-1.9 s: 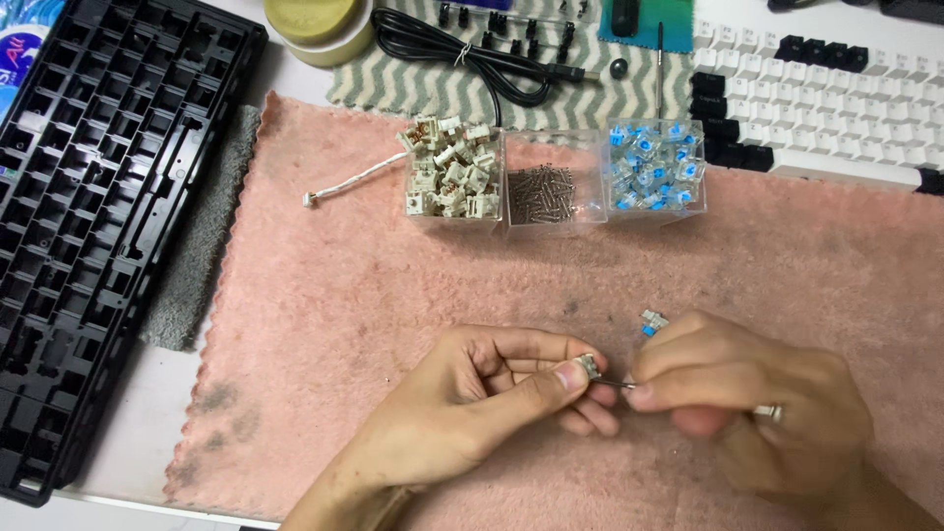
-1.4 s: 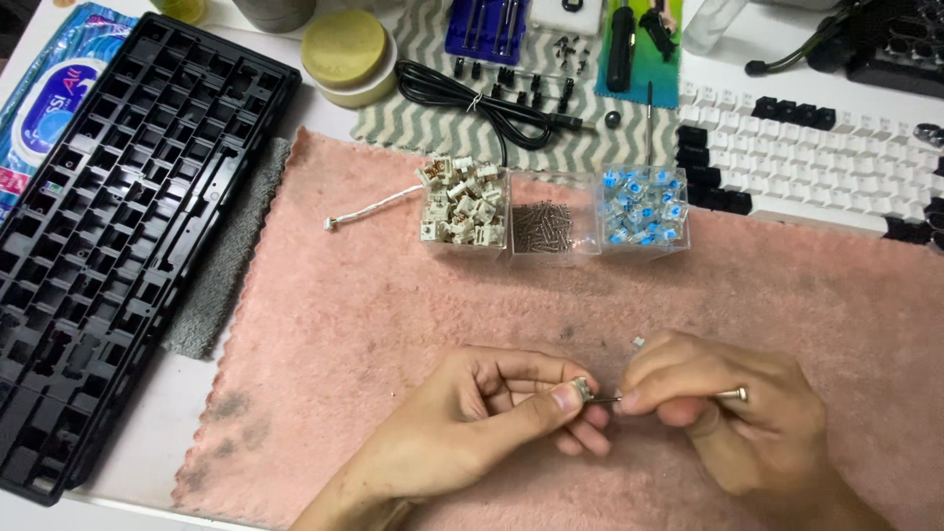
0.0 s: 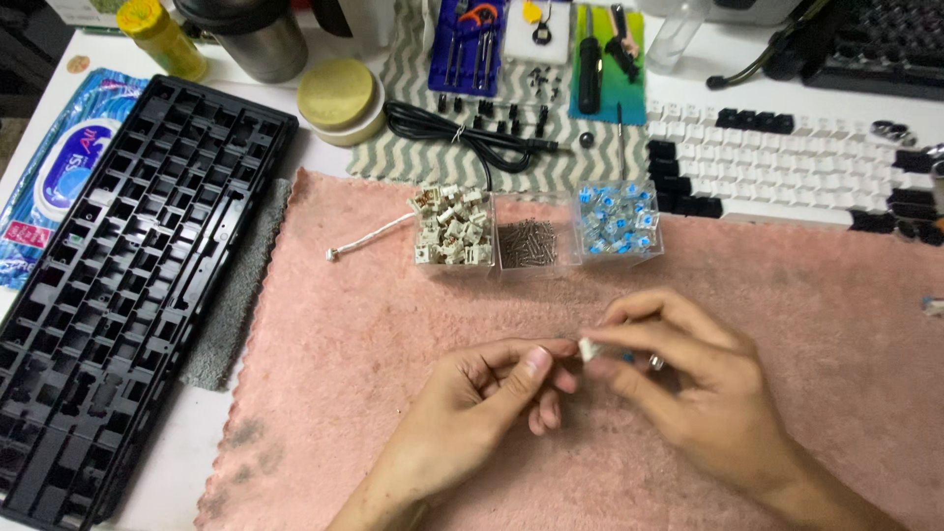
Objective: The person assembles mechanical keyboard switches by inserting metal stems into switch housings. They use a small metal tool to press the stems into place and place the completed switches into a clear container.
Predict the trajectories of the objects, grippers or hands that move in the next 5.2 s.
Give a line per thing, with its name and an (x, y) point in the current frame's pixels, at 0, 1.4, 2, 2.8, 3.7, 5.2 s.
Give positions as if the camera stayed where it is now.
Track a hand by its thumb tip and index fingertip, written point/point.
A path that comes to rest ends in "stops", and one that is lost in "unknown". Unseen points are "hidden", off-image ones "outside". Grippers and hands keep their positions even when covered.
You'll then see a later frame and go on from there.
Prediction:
small silver screwdriver: (652, 360) (555, 301) (539, 389) (674, 322) (712, 346) (656, 388)
keyboard switch with blue stem: (587, 350) (512, 351) (520, 366) hidden hidden hidden
keyboard switch with blue stem: (623, 349) (623, 349) (623, 349) (623, 349) (555, 362) (555, 371)
left hand: (544, 361)/(580, 349) (492, 305)/(554, 303) (488, 311)/(548, 309) (510, 321)/(551, 336) (565, 378)/(559, 348) (565, 378)/(567, 361)
right hand: (593, 366)/(585, 335) (539, 310)/(531, 286) (522, 389)/(512, 359) (642, 364)/(638, 310) (678, 356)/(646, 346) (620, 390)/(600, 387)

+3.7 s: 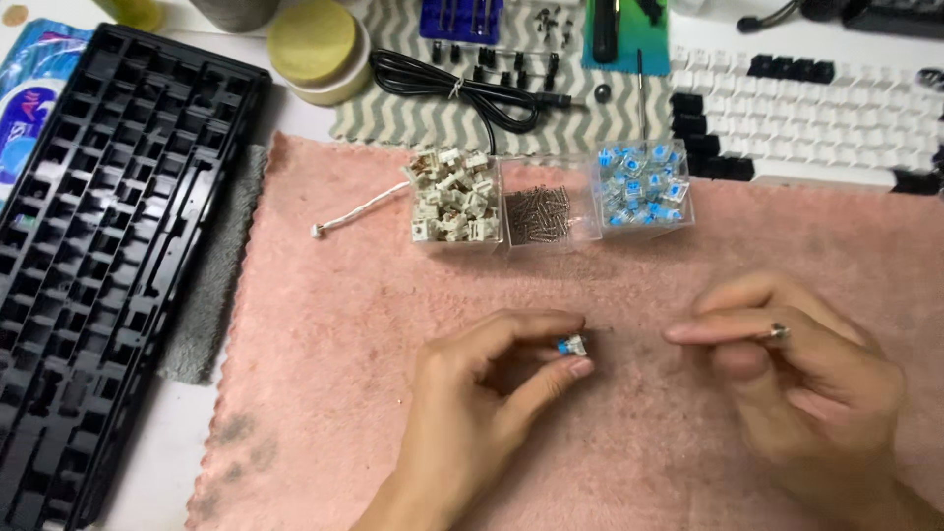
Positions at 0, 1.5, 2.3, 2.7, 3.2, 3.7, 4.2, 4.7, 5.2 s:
small silver screwdriver: (764, 335) (689, 377) (704, 384) (693, 378) (683, 383) (648, 360) (643, 377) (647, 356) (638, 354)
keyboard switch with blue stem: (572, 347) (573, 357) (587, 375) (587, 375) (579, 365) (561, 354) (563, 353) stops
left hand: (588, 369)/(580, 335) (589, 370)/(590, 351) (581, 380)/(611, 356) (580, 385)/(609, 365) (577, 375)/(603, 366) (560, 368)/(582, 355) (562, 366)/(583, 352) (568, 370)/(592, 364) (568, 377)/(589, 366)
right hand: (725, 348)/(681, 331) (646, 378)/(624, 374) (717, 388)/(690, 381) (696, 378)/(664, 374) (658, 385)/(636, 389) (633, 349)/(635, 359) (618, 396)/(633, 375) (624, 361)/(622, 354) (631, 354)/(624, 353)

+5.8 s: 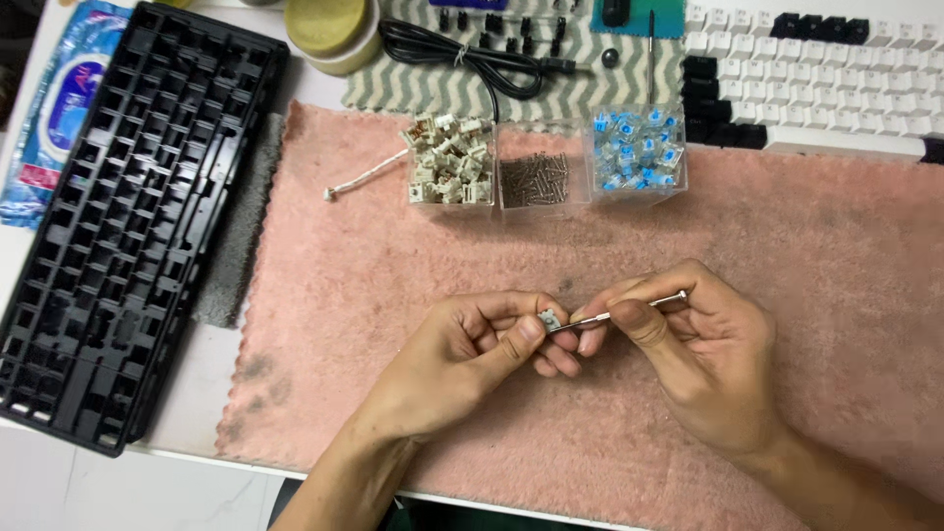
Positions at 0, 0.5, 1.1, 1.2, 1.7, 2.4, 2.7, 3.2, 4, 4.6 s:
small silver screwdriver: (614, 314) (621, 315) (679, 291) (673, 294) (646, 310) (644, 305) (606, 136) (481, 116) (722, 181) (758, 126)
keyboard switch with blue stem: (549, 320) (564, 331) (571, 312) (572, 319) (576, 318) (569, 309) (552, 290) (549, 289) (649, 172) hidden
left hand: (544, 329)/(571, 327) (565, 339)/(585, 341) (554, 329)/(574, 309) (559, 334)/(575, 307) (559, 333)/(576, 306) (556, 323)/(573, 290) (551, 302)/(567, 273) (546, 296)/(564, 274) (564, 321)/(568, 276) (566, 322)/(575, 290)
right hand: (618, 309)/(616, 311) (597, 331)/(598, 316) (674, 295)/(654, 327) (654, 305)/(616, 299) (578, 336)/(571, 305) (587, 305)/(580, 289) (563, 142)/(540, 97) (439, 145)/(423, 100) (659, 191)/(647, 151) (706, 136)/(702, 81)

